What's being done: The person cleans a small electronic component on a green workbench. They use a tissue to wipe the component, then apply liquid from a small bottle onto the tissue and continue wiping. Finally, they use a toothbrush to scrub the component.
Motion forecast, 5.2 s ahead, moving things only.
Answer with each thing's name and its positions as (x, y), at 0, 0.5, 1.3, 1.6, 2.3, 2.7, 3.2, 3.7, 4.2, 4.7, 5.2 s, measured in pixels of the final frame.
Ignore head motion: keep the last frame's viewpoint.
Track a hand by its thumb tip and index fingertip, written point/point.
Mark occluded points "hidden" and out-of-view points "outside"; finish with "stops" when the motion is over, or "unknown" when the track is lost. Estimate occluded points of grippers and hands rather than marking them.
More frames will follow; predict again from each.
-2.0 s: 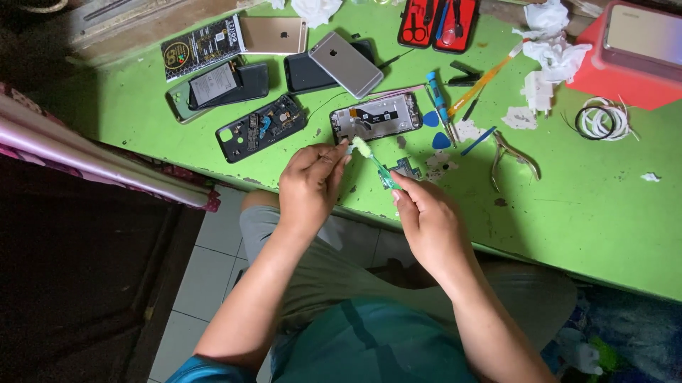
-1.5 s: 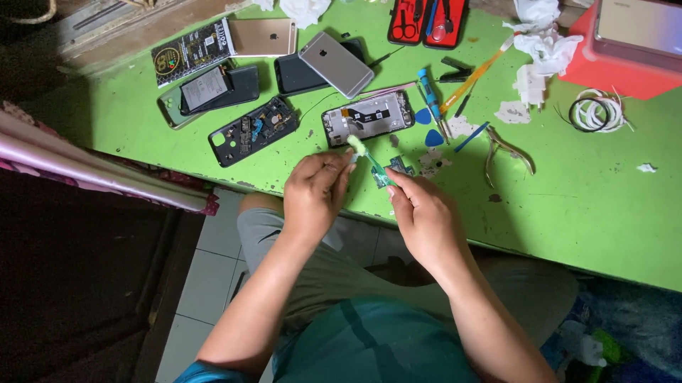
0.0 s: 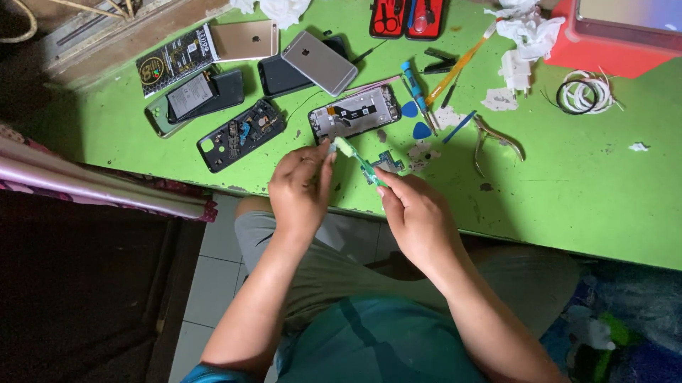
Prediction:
green toothbrush: (367, 167) (372, 166) (431, 173) (442, 183) stops
tiny dropper bottle: (331, 149) (352, 155) (345, 149) (349, 155) (352, 158) (349, 162) (348, 165) (349, 167) (342, 161) (328, 164) (339, 130)
long yellow-orange tool: (457, 68) (457, 68) (457, 68) (457, 68) (457, 68) (457, 68) (457, 68) (457, 68) (457, 68) (446, 98) (484, 72)
left hand: (332, 154)/(329, 150) (352, 162)/(350, 159) (347, 155)/(337, 135) (350, 160)/(350, 144) (354, 164)/(353, 151) (353, 166)/(351, 153) (351, 168)/(353, 154) (348, 170)/(347, 157) (344, 167)/(342, 155) (322, 164)/(330, 142) (343, 131)/(341, 118)
right hand: (386, 189)/(376, 168) (387, 186)/(379, 162) (435, 188)/(442, 176) (441, 164)/(437, 156) (377, 151)/(368, 150) (363, 152)/(356, 154) (362, 157)/(356, 160) (356, 162)/(362, 156) (343, 152)/(365, 163) (456, 85)/(444, 89) (498, 103)/(497, 78)

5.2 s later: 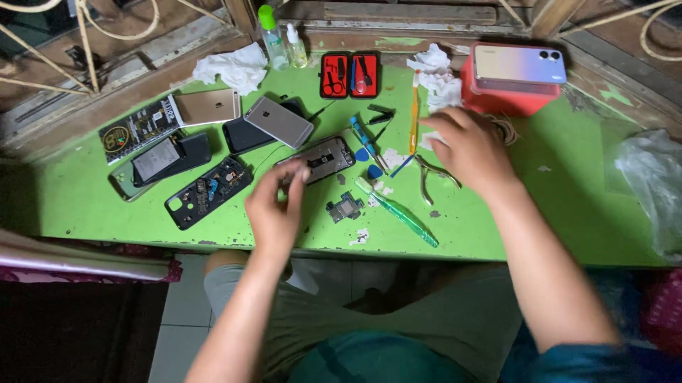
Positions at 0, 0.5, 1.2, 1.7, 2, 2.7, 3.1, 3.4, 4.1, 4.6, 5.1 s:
green toothbrush: (399, 211) (399, 211) (399, 211) (387, 204) (374, 214) (364, 212) (358, 214) (356, 212) (359, 222) (357, 229) (362, 206)
tiny dropper bottle: (299, 173) (302, 122) (305, 72) stops
left hand: (304, 174)/(301, 164) (292, 66)/(299, 61) (304, 91)/(311, 73) (343, 230)/(328, 191) (336, 228)/(311, 185) (346, 250)/(335, 216) (345, 250)/(336, 215) (345, 250)/(335, 215) (344, 249)/(337, 219) stops
right hand: (429, 141)/(424, 122) (463, 175)/(468, 160) (483, 174)/(472, 163) (394, 216)/(399, 207) (385, 231)/(375, 215) (376, 233)/(364, 219) (372, 236)/(357, 222) (371, 234)/(356, 219) (382, 243)/(364, 231) (377, 250)/(361, 241) (388, 224)/(368, 213)

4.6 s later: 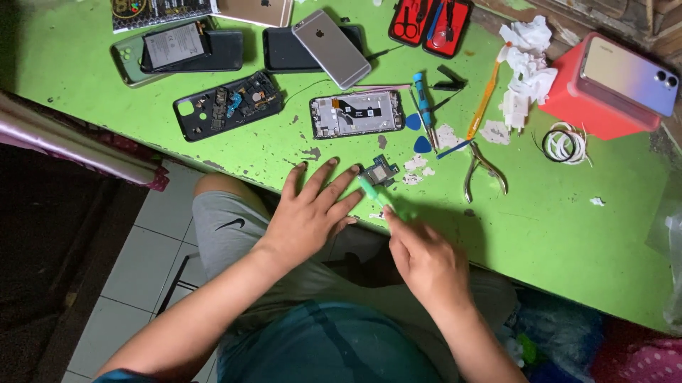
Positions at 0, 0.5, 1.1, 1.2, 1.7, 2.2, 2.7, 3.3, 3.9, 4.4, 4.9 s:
green toothbrush: (382, 202) (397, 180) (404, 174) (383, 182) (408, 173) (394, 182) (407, 174) (403, 174) (404, 182) (381, 197) (379, 188)
right hand: (397, 232)/(384, 217) (419, 208)/(403, 190) (421, 201)/(407, 184) (393, 213)/(379, 190) (427, 200)/(414, 183) (409, 214)/(398, 193) (417, 204)/(410, 186) (408, 206)/(403, 184) (416, 213)/(407, 192) (393, 231)/(381, 210) (391, 219)/(381, 199)

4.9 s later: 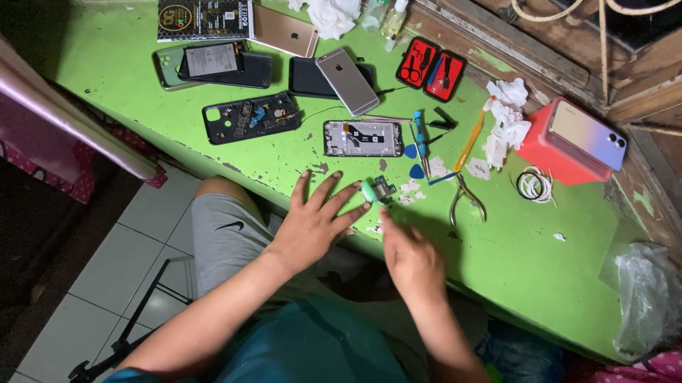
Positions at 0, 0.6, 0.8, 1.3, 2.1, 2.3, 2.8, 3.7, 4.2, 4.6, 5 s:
green toothbrush: (378, 204) (379, 204) (401, 211) (385, 213) (396, 215) (395, 206) (393, 200) (400, 197) (417, 207) (397, 215) (394, 220)
right hand: (386, 233)/(379, 214) (388, 228)/(382, 209) (408, 241)/(405, 221) (394, 245)/(386, 222) (405, 247)/(398, 223) (407, 240)/(399, 219) (401, 232)/(391, 210) (409, 230)/(400, 210) (426, 239)/(416, 218) (405, 248)/(399, 226) (402, 253)/(397, 232)

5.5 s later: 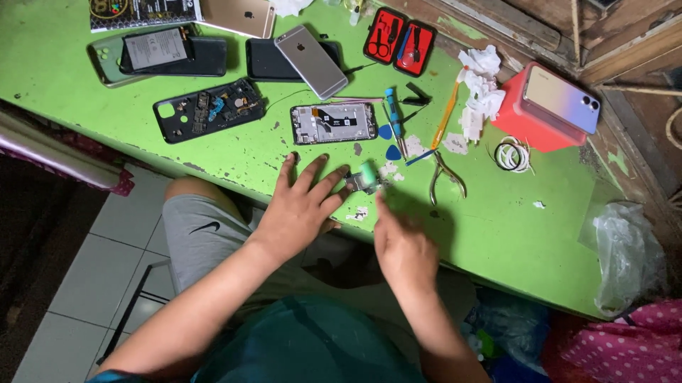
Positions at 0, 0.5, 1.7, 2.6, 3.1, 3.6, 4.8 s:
green toothbrush: (376, 185) (378, 187) (393, 190) (396, 205) (396, 205) (396, 205) (368, 194)
right hand: (383, 219)/(375, 199) (390, 214)/(382, 194) (398, 222)/(390, 205) unknown

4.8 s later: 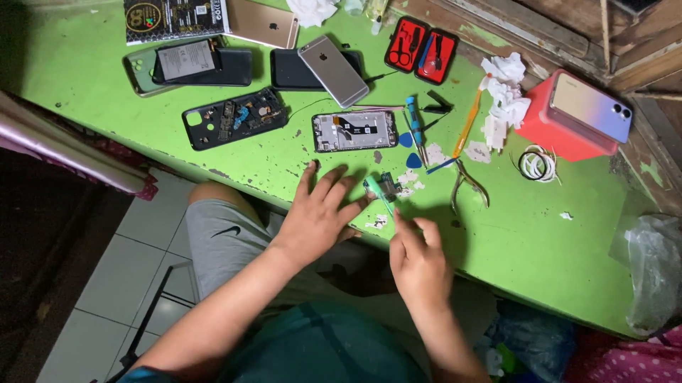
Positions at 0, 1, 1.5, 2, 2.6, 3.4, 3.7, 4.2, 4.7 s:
green toothbrush: (387, 203) (387, 219) (408, 198) (408, 185) (444, 208) (403, 215) (393, 211) (390, 201) (395, 199)
left hand: (356, 236)/(369, 198) (357, 234)/(366, 182) (358, 239)/(375, 191) (380, 215)/(372, 195) (366, 185)/(368, 185) (359, 238)/(356, 197) (329, 254)/(365, 205) (337, 260)/(368, 203) (339, 261)/(367, 204)
right hand: (404, 234)/(397, 217) (401, 248)/(399, 233) (418, 226)/(414, 210) (421, 213)/(414, 199) (447, 225)/(455, 209) (421, 238)/(413, 222) (410, 236)/(402, 218) (405, 230)/(397, 218) (409, 224)/(402, 215)

